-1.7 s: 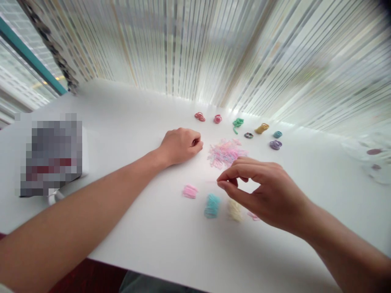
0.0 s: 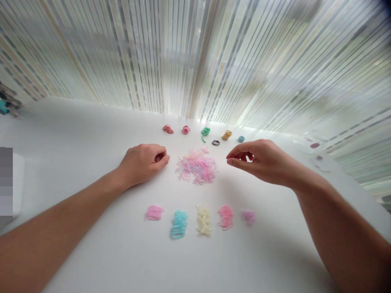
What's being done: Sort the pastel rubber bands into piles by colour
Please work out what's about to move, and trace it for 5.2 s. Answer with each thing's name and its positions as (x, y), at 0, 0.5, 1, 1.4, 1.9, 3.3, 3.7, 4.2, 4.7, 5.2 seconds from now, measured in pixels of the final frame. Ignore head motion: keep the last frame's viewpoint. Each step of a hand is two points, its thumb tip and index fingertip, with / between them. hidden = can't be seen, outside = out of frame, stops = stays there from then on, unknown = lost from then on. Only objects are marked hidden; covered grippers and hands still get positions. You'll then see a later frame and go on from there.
coral pink rubber band: hidden hidden (210, 172) (217, 166) (224, 171) (207, 194) stops
right hand: (228, 160)/(229, 164) (215, 169)/(212, 171) (217, 171)/(214, 175) (219, 166)/(221, 170) (219, 168)/(224, 168) (215, 194)/(216, 195) (218, 196)/(216, 195) (214, 195)/(214, 195) (216, 194)/(212, 194) (215, 192)/(215, 196)

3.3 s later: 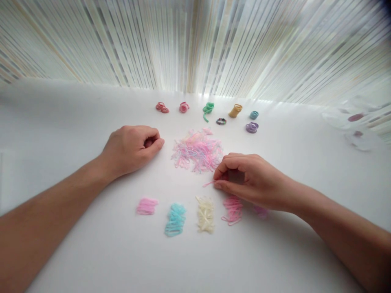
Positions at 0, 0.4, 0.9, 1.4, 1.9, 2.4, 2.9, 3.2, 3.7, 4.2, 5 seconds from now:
coral pink rubber band: (209, 184) (210, 184) (210, 185) (209, 183) (209, 182) (233, 196) (235, 204) (236, 204) hidden hidden hidden
right hand: (218, 183)/(219, 185) (221, 185)/(220, 184) (217, 184)/(217, 184) (219, 184)/(215, 183) (218, 182)/(218, 186) (240, 195)/(242, 200) (248, 204)/(242, 210) (250, 203)/(242, 212) (238, 160)/(243, 164) (228, 157)/(228, 156) (225, 155)/(224, 158)

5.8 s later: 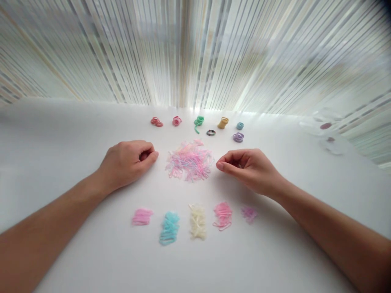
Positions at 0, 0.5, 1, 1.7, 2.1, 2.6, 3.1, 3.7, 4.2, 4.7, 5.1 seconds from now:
coral pink rubber band: (215, 166) (206, 187) (207, 187) (206, 187) (219, 195) (224, 208) (225, 208) (225, 207) (225, 208) hidden hidden
right hand: (215, 170)/(217, 171) (216, 188)/(215, 193) (218, 190)/(217, 190) (216, 188)/(216, 192) (228, 196)/(228, 201) (234, 208)/(233, 215) (236, 208)/(234, 215) (237, 210)/(234, 216) (236, 209)/(232, 215) (225, 180)/(235, 183) (222, 170)/(235, 174)

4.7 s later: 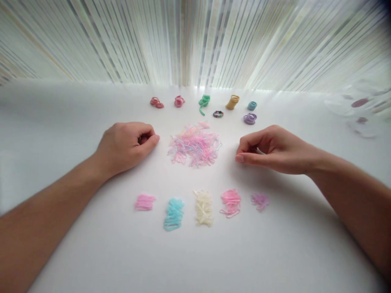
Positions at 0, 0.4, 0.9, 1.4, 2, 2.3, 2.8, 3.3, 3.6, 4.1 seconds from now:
right hand: (234, 165)/(245, 168) (231, 153)/(244, 158) (233, 148)/(241, 155) (226, 154)/(231, 156) (220, 152)/(215, 152) (219, 152)/(216, 155) (223, 151)/(220, 154) stops

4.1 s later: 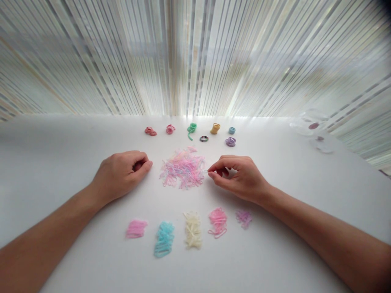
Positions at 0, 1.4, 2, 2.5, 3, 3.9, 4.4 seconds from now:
lilac rubber band: (205, 173) (207, 168) (207, 169) (209, 173) (212, 173) (219, 172) (253, 210)
right hand: (212, 172)/(210, 175) (211, 170)/(212, 173) (210, 172)/(211, 173) (210, 182)/(214, 175) unknown

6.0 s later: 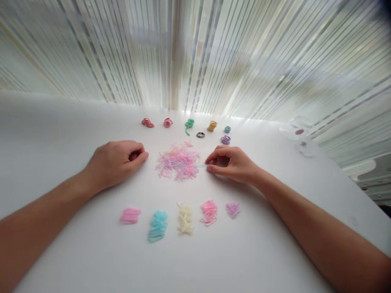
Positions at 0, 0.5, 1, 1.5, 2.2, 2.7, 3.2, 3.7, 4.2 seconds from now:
light blue rubber band: (202, 166) (203, 167) (203, 167) (198, 172) (197, 176) (186, 196) (164, 215) (160, 215) (161, 214)
right hand: (209, 169)/(208, 166) (207, 168)/(210, 168) (209, 167)/(209, 168) (207, 174)/(205, 176) (206, 177)/(204, 179) (198, 193)/(197, 197) (183, 210)/(180, 219) (178, 209)/(173, 216) (179, 206)/(175, 213)

